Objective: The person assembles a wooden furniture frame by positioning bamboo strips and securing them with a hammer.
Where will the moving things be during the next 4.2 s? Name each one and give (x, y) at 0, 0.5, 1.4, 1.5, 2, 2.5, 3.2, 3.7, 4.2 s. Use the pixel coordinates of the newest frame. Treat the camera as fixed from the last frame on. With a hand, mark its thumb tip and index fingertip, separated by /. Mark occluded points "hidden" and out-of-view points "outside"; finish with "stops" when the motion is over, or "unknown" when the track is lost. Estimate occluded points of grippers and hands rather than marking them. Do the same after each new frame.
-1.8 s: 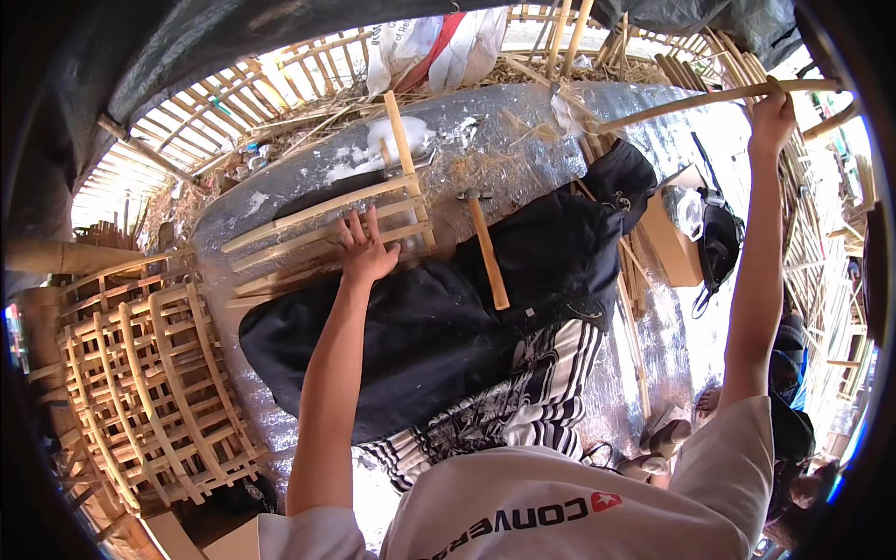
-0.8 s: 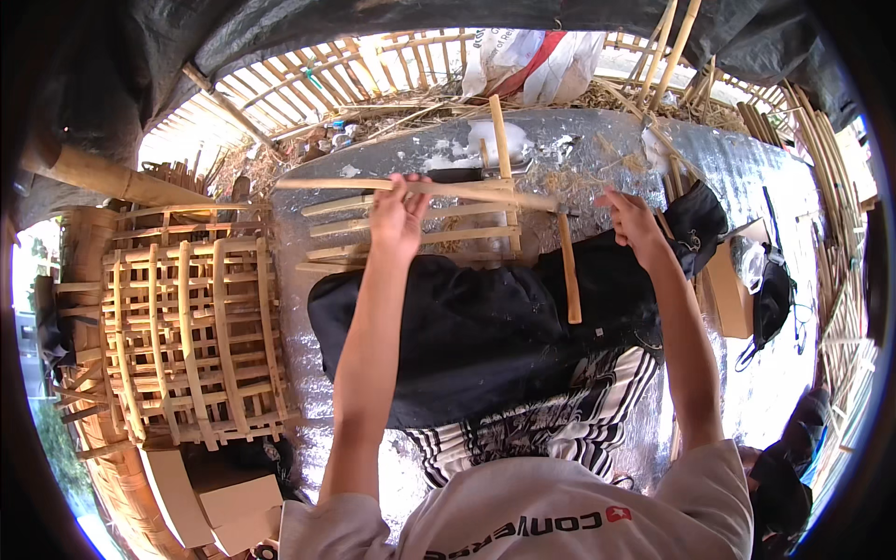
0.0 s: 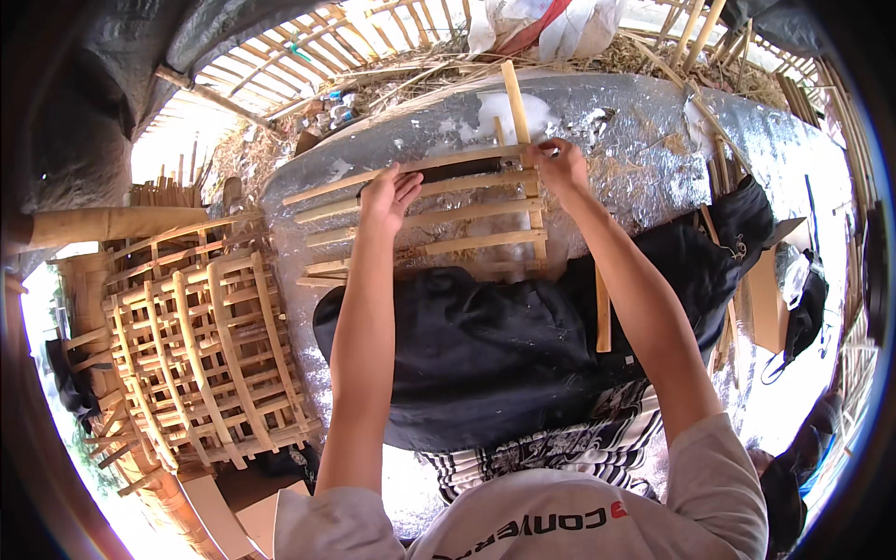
left hand: (395, 163)/(404, 167) (532, 213)/(521, 198) (515, 154)/(519, 144) (519, 153)/(522, 142) (519, 154)/(521, 146) (521, 152)/(520, 144) (524, 153)/(525, 146) (521, 148)/(527, 141) (519, 145)/(529, 145)
right hand: (529, 149)/(536, 153) (530, 149)/(537, 149) (536, 180)/(545, 187) (564, 172)/(563, 181) (603, 186)/(597, 186) (626, 157)/(627, 155) (540, 140)/(537, 134) stops

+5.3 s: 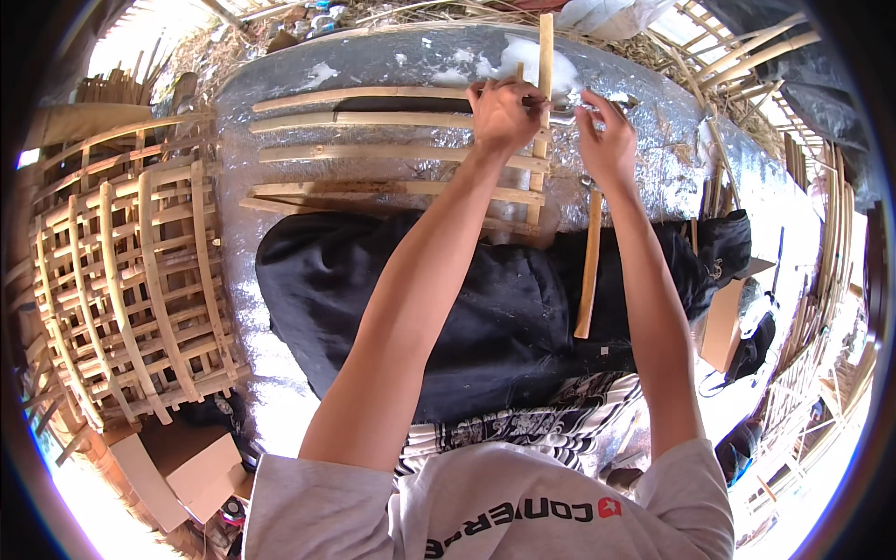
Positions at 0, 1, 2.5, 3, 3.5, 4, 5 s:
hammer with wooden handle: (591, 256) (595, 182) (591, 165) (598, 201) (588, 228) (581, 234) (551, 224)
left hand: (545, 104)/(539, 102) (541, 105)/(534, 100) (532, 100)/(529, 98) (534, 106)/(532, 100) (522, 129)/(517, 124) (515, 103)/(514, 90) (521, 110)/(523, 93)
right hand: (581, 112)/(584, 97) (583, 137)/(586, 127) (579, 123)/(580, 105) (596, 152)/(595, 153) (584, 183)/(581, 194) (578, 190)/(571, 201) (528, 192)/(546, 196)

